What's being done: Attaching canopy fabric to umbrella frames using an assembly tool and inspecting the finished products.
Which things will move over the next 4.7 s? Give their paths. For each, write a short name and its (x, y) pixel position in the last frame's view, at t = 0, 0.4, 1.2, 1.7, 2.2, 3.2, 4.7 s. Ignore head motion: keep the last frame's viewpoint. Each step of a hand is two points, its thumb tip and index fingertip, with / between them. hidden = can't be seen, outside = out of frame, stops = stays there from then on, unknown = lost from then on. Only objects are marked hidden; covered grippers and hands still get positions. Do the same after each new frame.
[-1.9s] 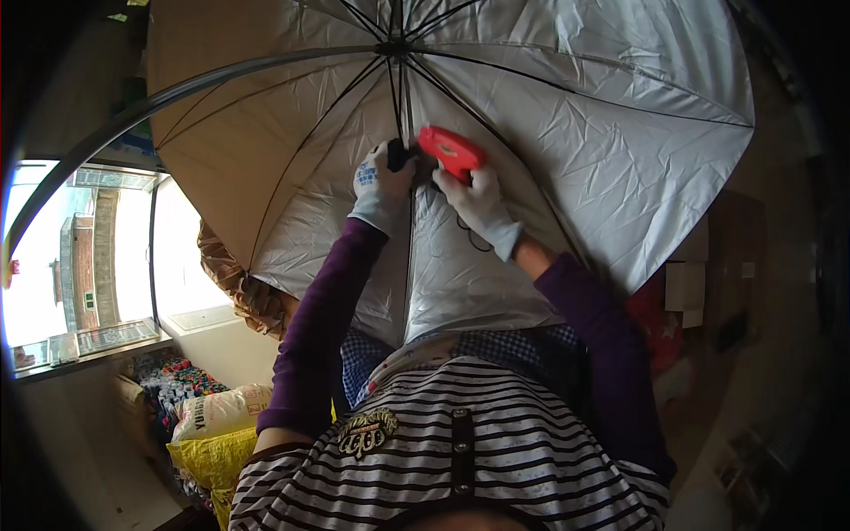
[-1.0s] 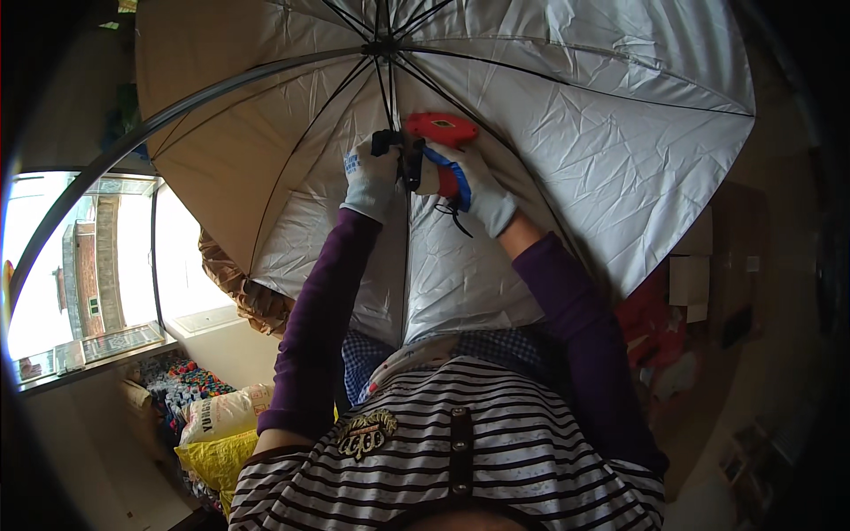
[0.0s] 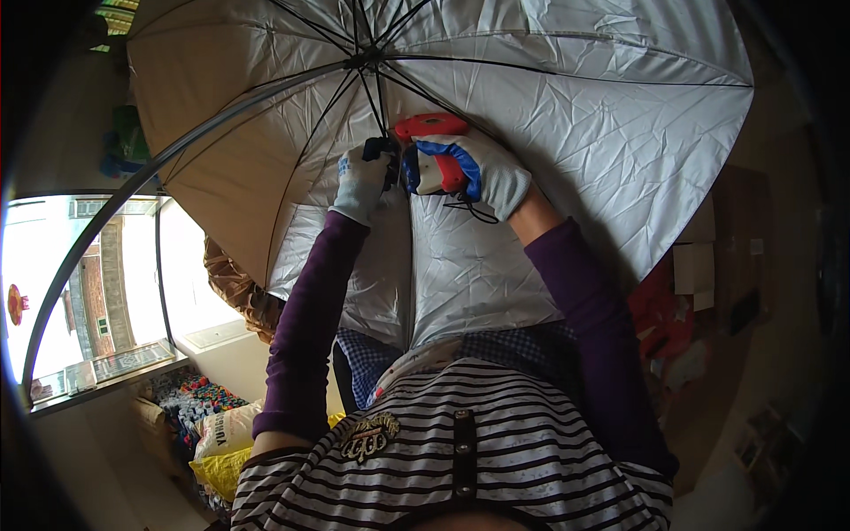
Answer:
open silver-lined umbrella: (369, 62) (365, 62) (371, 62) (362, 49) (355, 33) (384, 59) (380, 64)
red tagging gun with small scissors: (434, 137) (432, 139) (429, 134) (446, 139) (436, 160) (498, 139) (444, 142)
left hand: (385, 153)/(389, 149) (383, 153)/(386, 150) (389, 150)/(393, 147) (376, 139)/(374, 133) (353, 119)/(321, 100) (411, 173)/(395, 161) (390, 153)/(391, 148)
right hand: (425, 138)/(410, 147) (422, 142)/(411, 147) (411, 167)/(406, 149) (440, 136)/(427, 142) (425, 182)/(425, 173) (484, 153)/(488, 144) (430, 150)/(425, 145)

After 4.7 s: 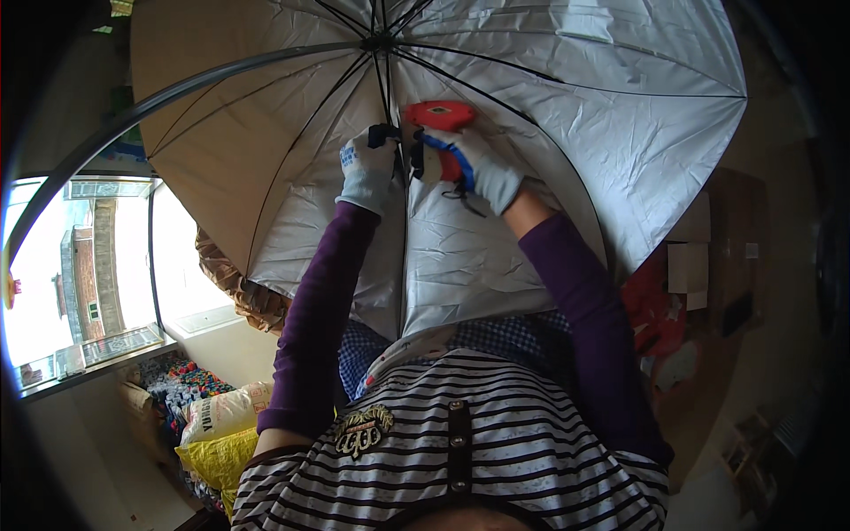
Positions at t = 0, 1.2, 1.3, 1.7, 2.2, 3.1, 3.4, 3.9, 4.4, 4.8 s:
open silver-lined umbrella: (380, 48) (365, 54) (373, 49) (374, 49) (377, 53) outside outside (385, 12) (378, 36) outside
red tagging gun with small scissors: (441, 126) (430, 133) (437, 128) (438, 126) (428, 125) (379, 80) (387, 131) (459, 105) (459, 125) (465, 49)
left hand: (386, 135)/(387, 131) (373, 141)/(377, 140) (384, 137)/(388, 136) (384, 135)/(389, 133) (396, 138)/(391, 138) (345, 70)/(333, 67) (323, 58)/(317, 57) (364, 102)/(327, 79) (317, 103)/(304, 95) (358, 89)/(354, 92)
right hand: (426, 133)/(421, 129) (427, 134)/(407, 133) (437, 131)/(421, 128) (425, 145)/(413, 131) (412, 126)/(401, 131) (380, 69)/(357, 67) (370, 150)/(360, 139) (428, 129)/(429, 119) (432, 143)/(436, 133) (437, 67)/(444, 54)

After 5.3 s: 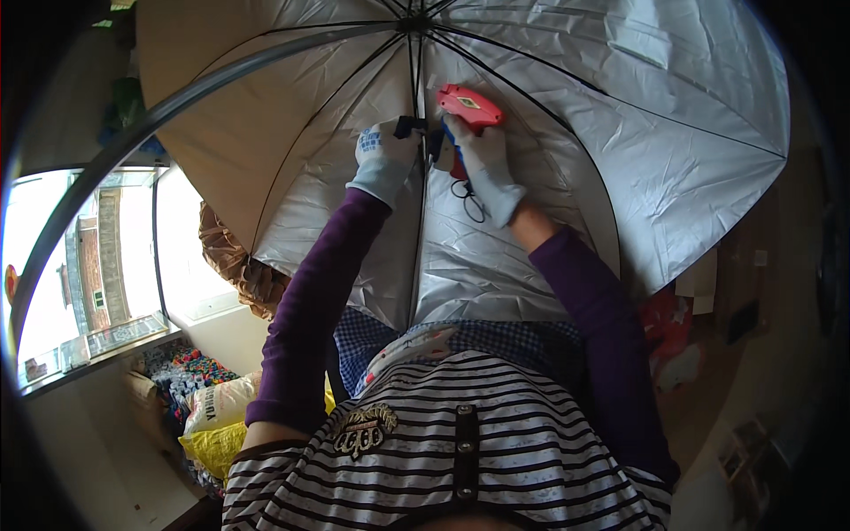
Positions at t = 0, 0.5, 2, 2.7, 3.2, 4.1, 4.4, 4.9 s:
open silver-lined umbrella: (414, 29) (432, 42) (419, 41) (415, 24) (382, 14) (399, 31) stops
red tagging gun with small scissors: (469, 112) (476, 137) (466, 126) (494, 188) (471, 181) (560, 115) (545, 122) (475, 143)
left hand: (413, 130)/(409, 129) (429, 138)/(426, 137) (427, 135)/(424, 139) (414, 122)/(407, 121) (396, 129)/(358, 98) (446, 159)/(420, 126) (430, 160)/(411, 129) (421, 153)/(418, 132)
right hand: (445, 117)/(449, 121) (458, 147)/(457, 146) (447, 128)/(442, 130) (484, 193)/(467, 201) (450, 233)/(444, 197) (535, 118)/(536, 120) (519, 134)/(524, 126) (461, 165)/(465, 151)

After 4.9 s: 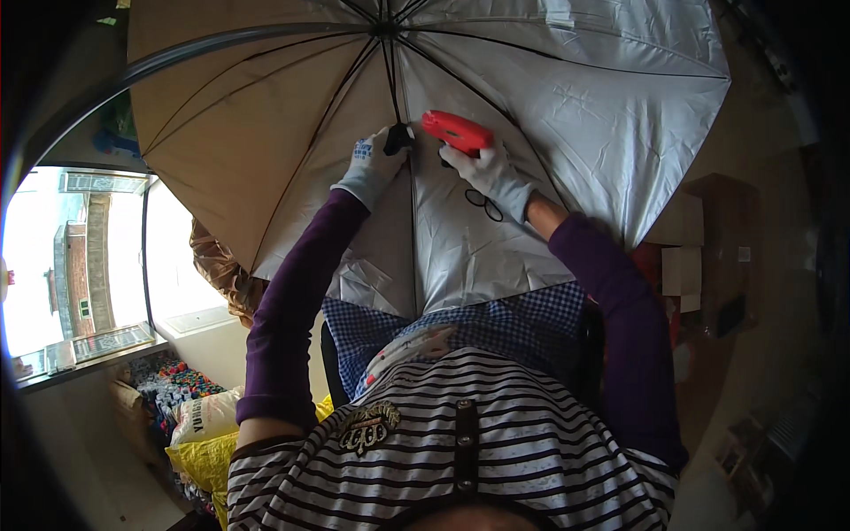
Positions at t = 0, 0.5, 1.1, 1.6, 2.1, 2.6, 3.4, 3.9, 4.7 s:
open silver-lined umbrella: (385, 35) (379, 32) (373, 36) (367, 41) (369, 42) (375, 41) (378, 39) (369, 41) (373, 22)
red tagging gun with small scissors: (457, 135) (431, 113) (440, 110) (435, 111) (428, 110) (431, 107) (442, 108) (428, 109) (468, 165)
left hand: (405, 148)/(403, 128) (392, 117)/(388, 110) (388, 118)/(391, 120) (383, 123)/(389, 123) (386, 121)/(389, 122) (394, 123)/(394, 130) (388, 121)/(392, 115) (389, 124)/(390, 122) (382, 102)/(380, 102)
right hand: (444, 156)/(447, 144) (412, 120)/(418, 112) (434, 120)/(420, 112) (434, 112)/(414, 112) (419, 129)/(408, 118) (421, 113)/(408, 119) (435, 137)/(424, 114) (410, 130)/(404, 120) (463, 177)/(447, 181)

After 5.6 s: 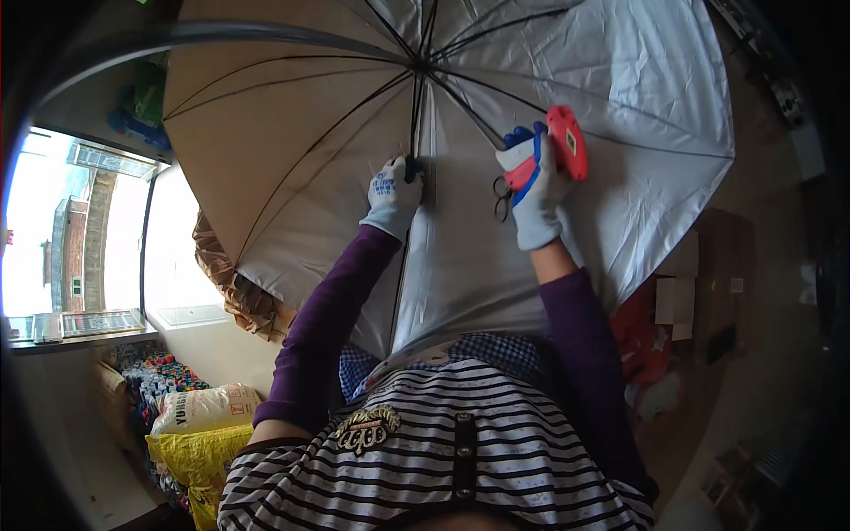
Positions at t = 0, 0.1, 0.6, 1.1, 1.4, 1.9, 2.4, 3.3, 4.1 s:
open silver-lined umbrella: (421, 68) (436, 65) stops
red tagging gun with small scissors: (560, 146) (552, 140) (486, 143) (464, 151) (472, 140) (466, 149) (476, 144) (469, 148) (466, 155)
left hand: (418, 175)/(408, 168) (431, 166)/(423, 160) (431, 161)/(420, 150) (433, 148)/(422, 141) (433, 149)/(424, 141) (431, 149)/(425, 140) (430, 146)/(424, 139) (421, 148)/(414, 143) (422, 149)/(416, 144)
right hand: (537, 133)/(537, 127) (525, 139)/(530, 131) (469, 146)/(470, 141) (447, 158)/(448, 154) (457, 143)/(453, 150) (450, 154)/(449, 160) (469, 141)/(450, 144) (452, 153)/(452, 145) (448, 162)/(449, 151)

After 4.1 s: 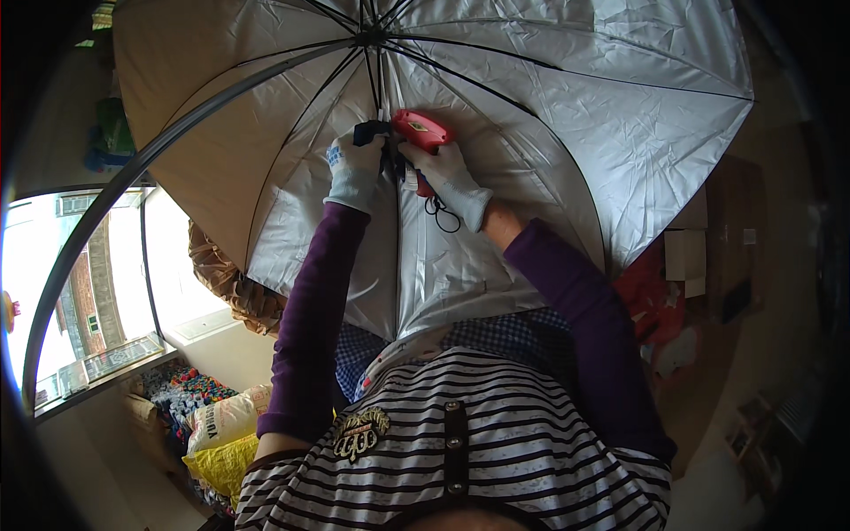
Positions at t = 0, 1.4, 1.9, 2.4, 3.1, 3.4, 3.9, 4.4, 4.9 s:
open silver-lined umbrella: (371, 41) (366, 43) (373, 41) outside (370, 26) (363, 41) stops
red tagging gun with small scissors: (421, 134) (429, 127) (426, 120) (415, 133) (466, 131) (490, 117) (484, 118) (420, 119) (423, 122)
left hand: (377, 136)/(370, 133) (375, 135)/(377, 130) (385, 134)/(381, 130) (284, 77)/(258, 58) (398, 133)/(382, 112) (403, 140)/(386, 118) (395, 147)/(385, 135) (377, 129)/(377, 121) (376, 128)/(376, 124)
right hand: (403, 147)/(403, 134) (417, 124)/(399, 129) (422, 117)/(399, 133) (400, 147)/(390, 137) (448, 134)/(453, 123) (475, 112)/(478, 106) (464, 132)/(465, 127) (401, 125)/(404, 119) (414, 125)/(401, 123)

